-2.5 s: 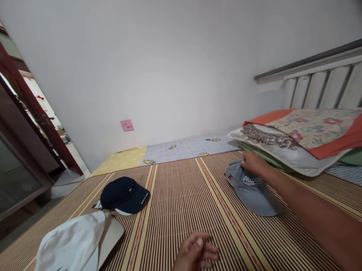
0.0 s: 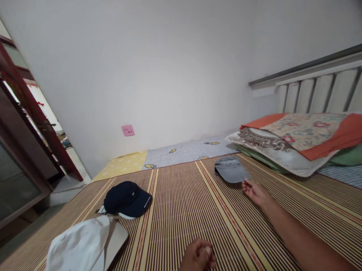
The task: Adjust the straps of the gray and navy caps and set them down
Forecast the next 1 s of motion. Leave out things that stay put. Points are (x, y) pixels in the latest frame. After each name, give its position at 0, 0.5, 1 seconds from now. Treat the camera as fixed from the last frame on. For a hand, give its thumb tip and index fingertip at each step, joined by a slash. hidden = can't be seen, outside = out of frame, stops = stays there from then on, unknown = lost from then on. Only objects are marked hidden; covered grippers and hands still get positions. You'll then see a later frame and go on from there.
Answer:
gray baseball cap: (231, 169) (235, 182) (234, 179)
right hand: (243, 176)/(243, 179) (250, 196)/(253, 197) (251, 195)/(252, 198)

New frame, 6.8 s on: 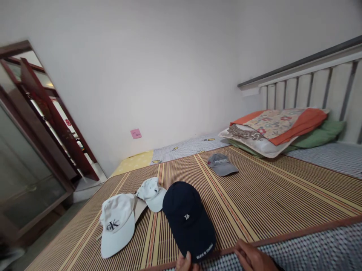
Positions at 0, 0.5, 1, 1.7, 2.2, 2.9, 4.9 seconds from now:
navy baseball cap: hidden (191, 197) (187, 172) (193, 180) (194, 196) (194, 196) (194, 200)

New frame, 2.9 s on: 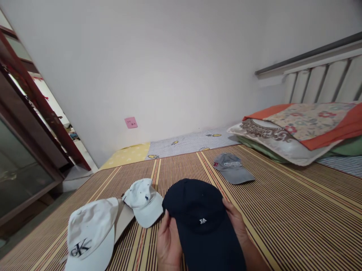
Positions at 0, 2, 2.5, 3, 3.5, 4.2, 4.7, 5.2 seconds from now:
navy baseball cap: (201, 222) (200, 226) (201, 228) (196, 227) (194, 218) (194, 222) (200, 231) (200, 237)
left hand: (170, 209)/(175, 199) (174, 209)/(181, 205) (173, 210)/(176, 203) (170, 208)/(172, 200) (168, 209)/(167, 198) (173, 211)/(171, 202) (179, 208)/(178, 217) (193, 236)/(188, 229)
right hand: (219, 197)/(211, 196) (209, 197)/(204, 199) (210, 196)/(204, 197) (212, 196)/(208, 195) (215, 200)/(212, 189) (208, 200)/(203, 188) (207, 207)/(207, 209) (216, 217)/(213, 220)

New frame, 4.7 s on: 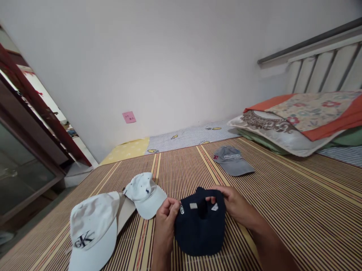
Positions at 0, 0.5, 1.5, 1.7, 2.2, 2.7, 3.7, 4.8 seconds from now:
navy baseball cap: (200, 222) (200, 227) (201, 219) (201, 220) (201, 218) (198, 221) (199, 226) (202, 235)
left hand: (179, 200)/(178, 209) (193, 227)/(188, 220) (186, 226)/(184, 222) (189, 220)/(186, 223) (185, 212)/(185, 213) (181, 211)/(182, 216) (184, 214)/(182, 216) (179, 215)/(181, 221)
right hand: (207, 199)/(207, 201) (215, 208)/(213, 211) (208, 228)/(208, 225) (209, 227)/(204, 222) (208, 205)/(204, 197) (209, 223)/(202, 217) (199, 212)/(201, 213) (193, 210)/(194, 211)

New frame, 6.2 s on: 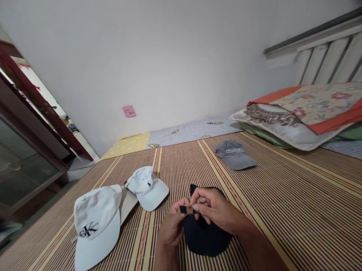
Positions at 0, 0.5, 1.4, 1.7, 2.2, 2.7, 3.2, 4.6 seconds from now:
navy baseball cap: (206, 230) (208, 230) (210, 222) (209, 221) (211, 230) (214, 233) (216, 232) (218, 227)
left hand: (188, 209)/(189, 212) (187, 202)/(187, 204) (194, 213)/(188, 202) (193, 206)/(193, 208) (198, 210)/(196, 209) (201, 211)/(197, 210) (202, 214)/(199, 213) (196, 208)/(203, 214)
right hand: (191, 207)/(193, 209) (196, 201)/(197, 204) (208, 204)/(205, 201) (207, 203)/(204, 201) (203, 209)/(200, 206) (203, 217)/(197, 208) (208, 218)/(200, 207) (210, 213)/(204, 207)

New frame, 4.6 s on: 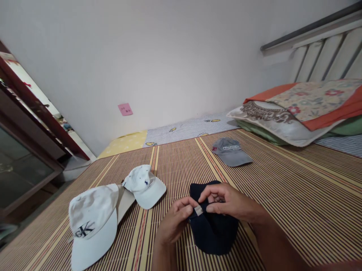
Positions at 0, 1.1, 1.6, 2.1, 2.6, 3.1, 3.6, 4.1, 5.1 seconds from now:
navy baseball cap: (213, 224) (213, 224) (213, 220) (213, 220) (206, 214) (218, 224) (208, 221) (195, 215) (198, 212)
left hand: (192, 205)/(199, 211) (203, 213)/(201, 218) (196, 207)/(194, 217) (191, 203)/(191, 215) (181, 198)/(182, 202) (185, 216)/(184, 218) (168, 196)/(168, 189) (165, 191)/(170, 189) (166, 193)/(174, 185)
right hand: (206, 210)/(200, 204) (205, 210)/(202, 204) (211, 194)/(210, 202) (213, 195)/(211, 197) (213, 204)/(210, 202) (231, 193)/(231, 195) (228, 184)/(221, 187) (220, 199)/(207, 201) (213, 174)/(197, 178)

